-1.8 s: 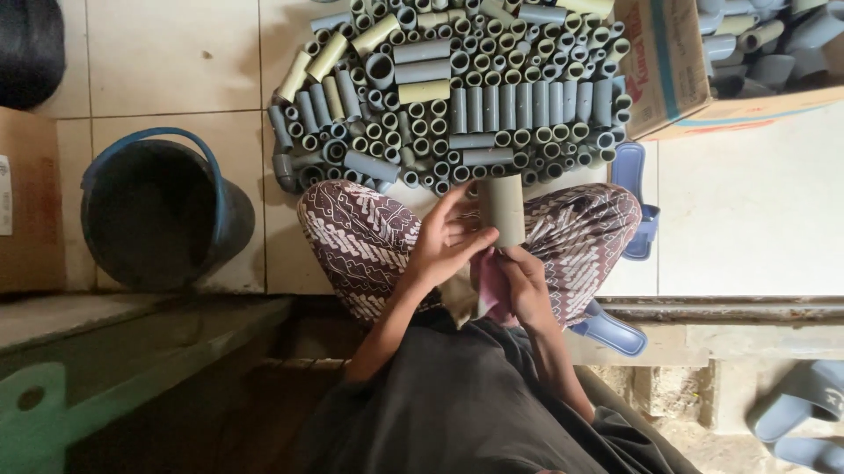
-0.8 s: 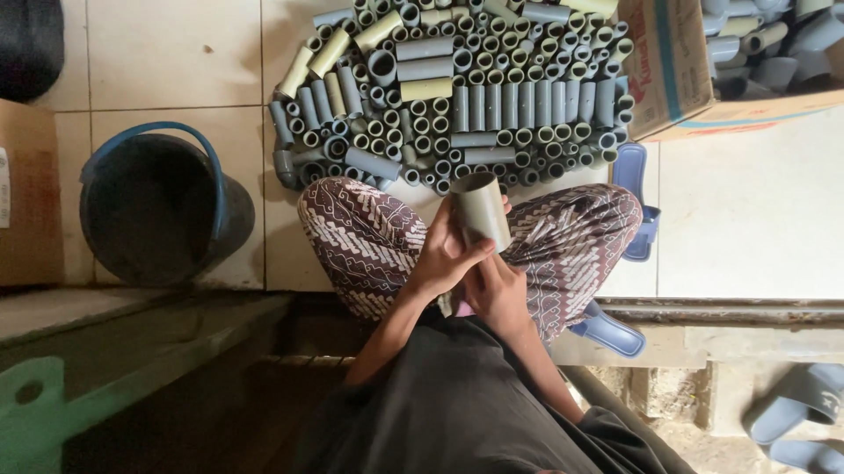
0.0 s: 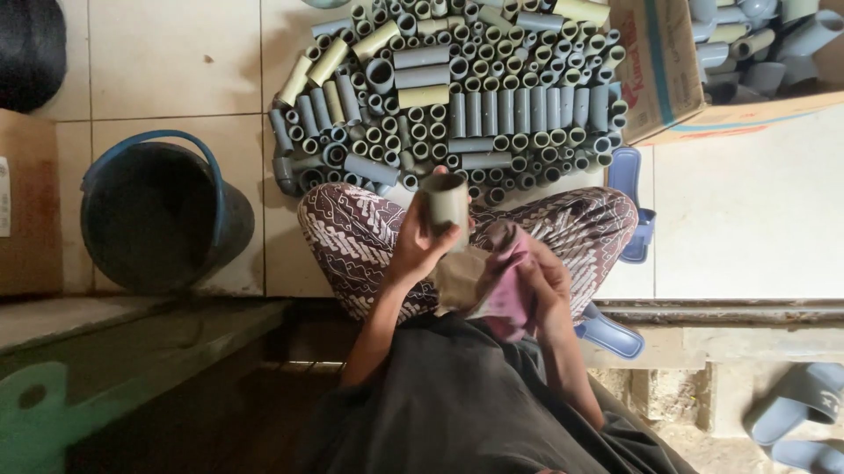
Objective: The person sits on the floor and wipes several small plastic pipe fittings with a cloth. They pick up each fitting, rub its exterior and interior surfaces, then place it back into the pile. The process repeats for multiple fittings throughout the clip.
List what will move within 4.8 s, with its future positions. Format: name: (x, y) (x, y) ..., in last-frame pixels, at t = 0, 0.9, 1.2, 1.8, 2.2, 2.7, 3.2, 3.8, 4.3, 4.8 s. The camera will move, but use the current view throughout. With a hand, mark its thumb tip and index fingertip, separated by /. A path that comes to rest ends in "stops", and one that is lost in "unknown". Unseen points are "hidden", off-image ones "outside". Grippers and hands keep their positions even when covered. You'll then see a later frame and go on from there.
pink and tan cloth: (488, 282) (478, 287) (481, 306) (474, 299) (471, 289) (473, 293) (461, 303) (471, 293) (476, 286) (466, 302)
medium gray-green pipe coupling: (446, 211) (475, 222) (465, 224) (467, 215) (476, 201) (469, 208) (462, 204) (457, 207) (457, 209) (477, 210)
left hand: (460, 231)/(444, 174) (487, 245)/(452, 188) (463, 264)/(431, 180) (475, 242)/(446, 167) (479, 225)/(445, 168) (467, 230)/(457, 169) (485, 220)/(440, 166) (442, 198)/(477, 188) (455, 203)/(459, 194) (471, 217)/(498, 208)
right hand: (523, 259)/(510, 237) (491, 259)/(491, 282) (478, 273)/(470, 268) (476, 269)/(462, 254) (486, 247)/(479, 223) (479, 260)/(462, 257) (478, 263)/(457, 258) (475, 240)/(474, 226) (491, 221)/(492, 210) (464, 250)/(458, 246)

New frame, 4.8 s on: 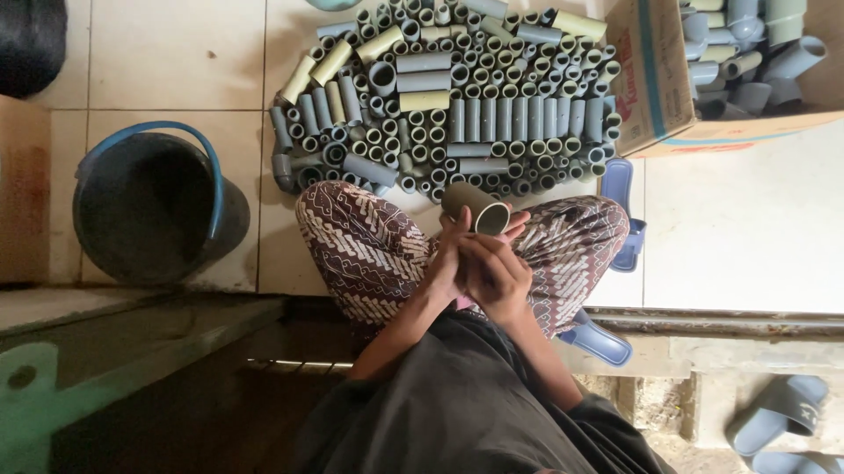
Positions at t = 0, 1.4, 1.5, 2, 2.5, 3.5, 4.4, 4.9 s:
pink and tan cloth: (464, 298) (490, 268) (488, 271) (487, 278) (445, 281) (398, 251) (420, 256) (427, 256)
medium gray-green pipe coupling: (476, 209) (453, 227) (453, 229) (440, 270) (406, 253) (260, 132) (259, 124) (259, 124)
left hand: (471, 215)/(497, 208) (466, 256)/(451, 204) (464, 257)/(450, 205) (447, 298)/(447, 242) (411, 279)/(408, 223) (277, 137)/(247, 122) (248, 139)/(249, 137) (282, 164)/(274, 155)
right hand: (463, 247)/(458, 242) (492, 228)/(489, 227) (490, 239)/(487, 238) (468, 246)/(470, 239) (449, 232)/(444, 228) (395, 211)/(390, 214) (430, 214)/(423, 211) (442, 220)/(433, 217)

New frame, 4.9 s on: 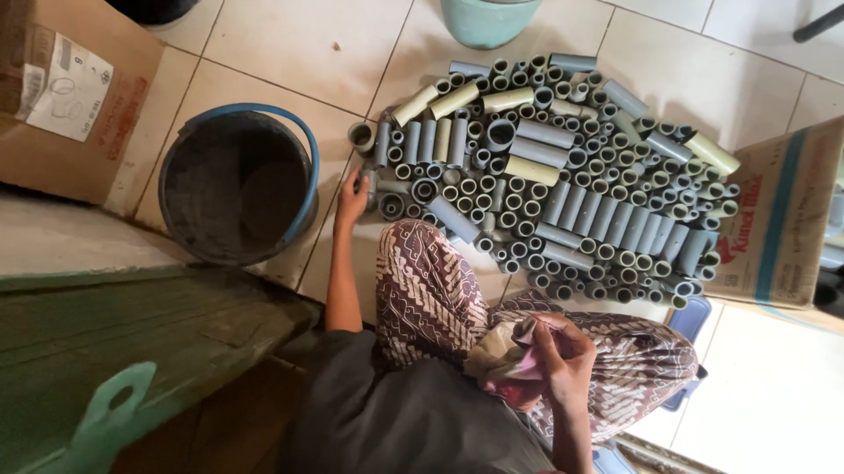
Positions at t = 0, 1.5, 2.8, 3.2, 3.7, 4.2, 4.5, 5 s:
pink and tan cloth: (509, 361) (597, 358) (613, 357) (607, 358) (621, 382) (592, 397) (586, 402) (582, 418)
narrow pale green pipe coupling: hidden hidden outside (798, 278) (624, 332) (585, 340) (589, 346) (589, 354)
left hand: (367, 177)/(361, 164) (587, 205)/(563, 208) outside (801, 291)/(810, 274) (618, 346)/(626, 320) (579, 359)/(586, 326) (575, 361)/(583, 327) (587, 376)/(592, 330)
right hand: (536, 331)/(529, 324) (663, 339)/(660, 336) (660, 335)/(655, 328) (673, 338)/(671, 333) (654, 352)/(656, 350) (616, 366)/(610, 362) (595, 377)/(596, 375) (597, 385)/(613, 372)

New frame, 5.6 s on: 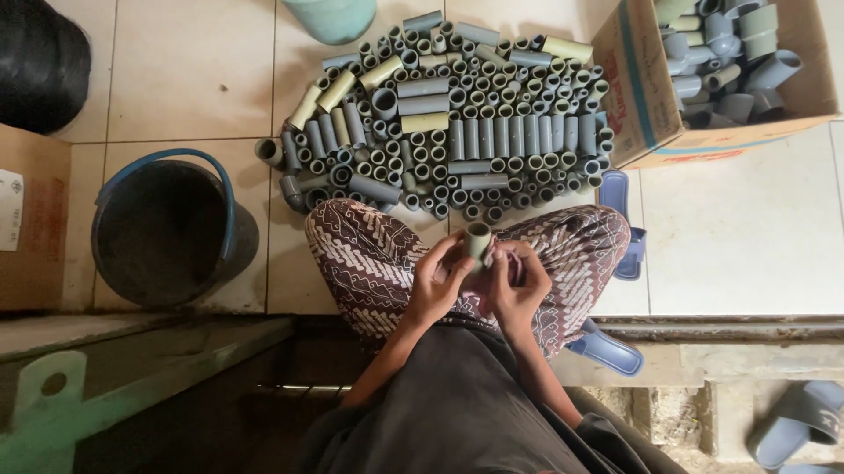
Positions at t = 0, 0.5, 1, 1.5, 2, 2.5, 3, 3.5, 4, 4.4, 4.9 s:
pink and tan cloth: (485, 284) (487, 280) (491, 287) (476, 289) (475, 293) (477, 287) (463, 294) (472, 317) (468, 315) (473, 292) (456, 298)
narrow pale green pipe coupling: (476, 245) (473, 240) (479, 257) (461, 247) (461, 247) (461, 249) (459, 244) (464, 254) (462, 255) (459, 251) (445, 246)
left hand: (474, 261)/(469, 229) (472, 260)/(464, 234) (475, 266)/(470, 239) (460, 255)/(450, 227) (461, 261)/(434, 224) (471, 262)/(451, 229) (476, 262)/(452, 222) (469, 274)/(462, 225) (463, 277)/(461, 218) (467, 280)/(459, 224) (454, 261)/(440, 215)
right hand: (494, 247)/(491, 250) (490, 248)/(488, 245) (498, 246)/(492, 252) (483, 255)/(479, 259) (488, 256)/(481, 258) (467, 274)/(460, 266) (462, 282)/(465, 267) (481, 284)/(464, 279) (476, 290)/(462, 290) (470, 273)/(480, 256) (463, 267)/(463, 266)

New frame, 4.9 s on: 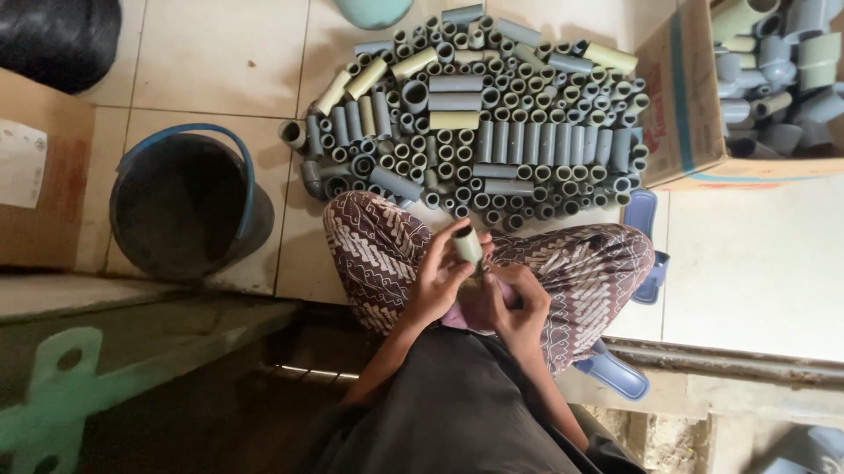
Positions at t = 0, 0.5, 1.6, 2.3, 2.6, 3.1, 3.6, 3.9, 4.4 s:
pink and tan cloth: (475, 305) (455, 291) (456, 278) (459, 278) (459, 277) (507, 281) (523, 280) stops
narrow pale green pipe coupling: (468, 250) (410, 201) (287, 128) (290, 130) hidden hidden hidden hidden hidden
left hand: (476, 267)/(467, 218) (425, 214)/(382, 168) (295, 131)/(281, 118) (281, 134)/(287, 125) (289, 138)/(283, 130) (328, 136)/(315, 151) (297, 141)/(294, 136) (311, 138)/(294, 134) (303, 139)/(296, 141)
right hand: (485, 275)/(485, 273) (462, 261)/(464, 262) (471, 238)/(472, 233) (482, 242)/(481, 239) (485, 239)/(484, 236) (580, 251)/(575, 253) (590, 262)/(594, 258) (588, 260)/(592, 259) (587, 254)/(591, 254)

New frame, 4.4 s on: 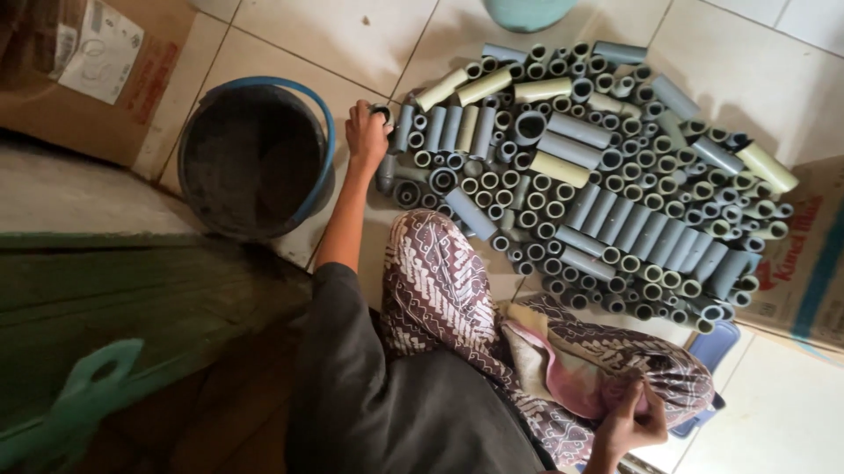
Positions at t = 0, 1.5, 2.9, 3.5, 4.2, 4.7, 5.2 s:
pink and tan cloth: (561, 369) (582, 361) (601, 394) (589, 425) (565, 401) (534, 434) (523, 438)
wide gray-green pipe coupling: outside outside (621, 342) (553, 381) (519, 395) (544, 391) (544, 395)
left hand: (388, 125)/(381, 125) outside (625, 332)/(638, 298) (555, 392)/(568, 333) (516, 429)/(542, 368) (548, 425)/(530, 319) (552, 434)/(533, 333)
right hand: (636, 380)/(640, 380) (665, 372)/(660, 368) (642, 379)/(651, 377) (596, 399)/(600, 397) (542, 436)/(541, 430) (533, 422)/(536, 419) (530, 421)/(521, 428)

